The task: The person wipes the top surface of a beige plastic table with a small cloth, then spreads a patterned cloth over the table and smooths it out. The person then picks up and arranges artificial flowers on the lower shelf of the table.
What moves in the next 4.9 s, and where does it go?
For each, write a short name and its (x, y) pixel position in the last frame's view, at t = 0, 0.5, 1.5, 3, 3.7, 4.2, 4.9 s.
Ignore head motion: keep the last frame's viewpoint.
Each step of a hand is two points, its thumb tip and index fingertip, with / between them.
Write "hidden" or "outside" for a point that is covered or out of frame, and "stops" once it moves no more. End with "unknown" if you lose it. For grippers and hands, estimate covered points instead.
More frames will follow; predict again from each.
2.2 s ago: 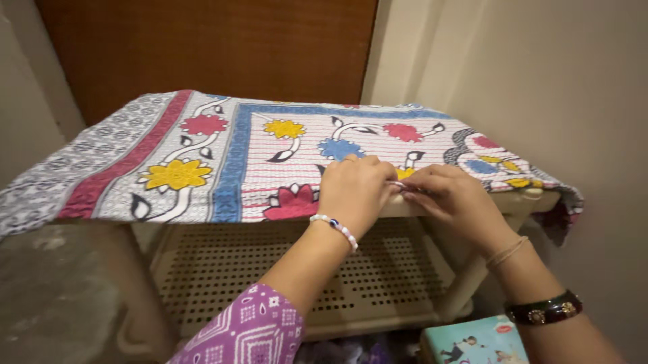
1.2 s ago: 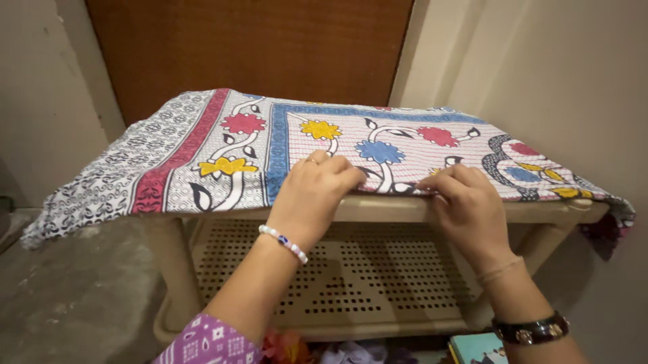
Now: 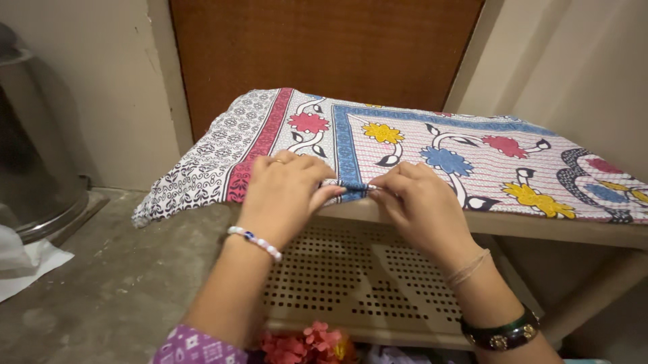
left hand: (339, 193)/(327, 180) (294, 187)/(287, 163) (199, 155)/(213, 153) (226, 179)/(243, 162) (429, 220)/(436, 193) (513, 219)/(530, 208) (579, 212)/(580, 216)
right hand: (374, 192)/(374, 186) (344, 189)/(347, 177) (347, 186)/(323, 179) (396, 208)/(382, 196) (486, 218)/(481, 193) (602, 239)/(574, 205) outside

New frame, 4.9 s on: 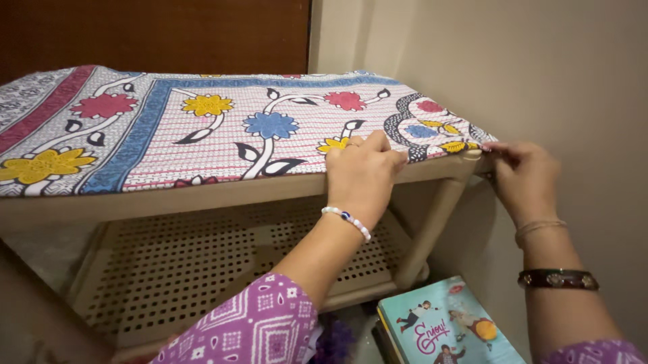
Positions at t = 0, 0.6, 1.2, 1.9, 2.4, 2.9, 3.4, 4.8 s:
purple artificial plant in white pot: (333, 342) (333, 342) (333, 342) (333, 342) (333, 342) (333, 342) (330, 350) (332, 313)
left hand: (397, 163)/(400, 166) (394, 192)/(412, 170) (385, 251)/(392, 220) (329, 298)/(331, 265) (322, 329)/(322, 293) (324, 343)/(325, 300) outside/(317, 345) (334, 350)/(316, 318)
right hand: (496, 153)/(487, 146) (463, 188)/(475, 161) (394, 250)/(398, 224) (333, 295)/(336, 266) (326, 329)/(328, 292) (332, 344)/(329, 302) outside/(328, 338) (345, 339)/(366, 297)

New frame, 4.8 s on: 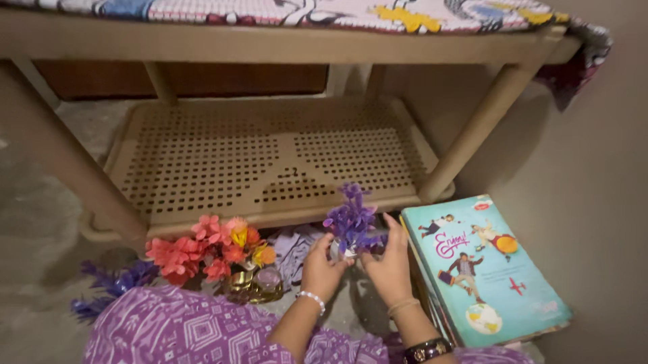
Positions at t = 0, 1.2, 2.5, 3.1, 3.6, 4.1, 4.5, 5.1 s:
purple artificial plant in white pot: (351, 229) (399, 175) stops
left hand: (351, 262)/(335, 234) (380, 211)/(375, 187) (382, 205)/(383, 180) (360, 222)/(356, 202) (298, 253)/(299, 231) (269, 266)/(275, 239) (262, 267)/(268, 242) (262, 266)/(266, 247)
right hand: (363, 251)/(386, 214) (391, 197)/(406, 195) (394, 197)/(414, 199) (380, 208)/(399, 200) (307, 257)/(306, 248) (275, 295)/(273, 264) (277, 293)/(276, 269) (285, 295)/(280, 269)

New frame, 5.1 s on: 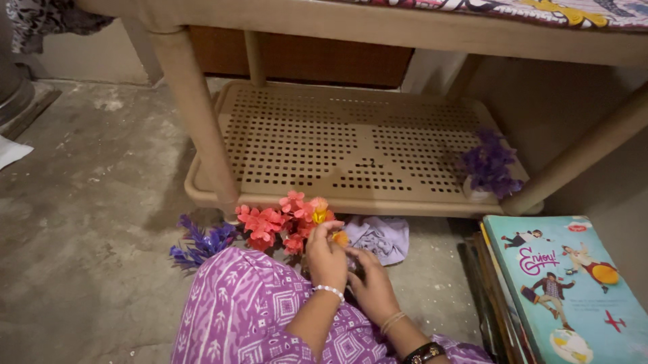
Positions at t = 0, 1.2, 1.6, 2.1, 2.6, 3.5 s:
coral-pink artificial flowers: (298, 219) (285, 214) (286, 221) (292, 199) (286, 183) (376, 170)
left hand: (332, 244)/(339, 226) (286, 224)/(272, 204) (286, 232)/(272, 206) (298, 207)/(266, 181) (277, 183)/(274, 166) (370, 162)/(366, 154)
right hand: (349, 276)/(348, 250) (290, 220)/(295, 190) (296, 209)/(295, 205) (306, 177)/(301, 170) (317, 167)/(319, 154) (359, 198)/(402, 155)

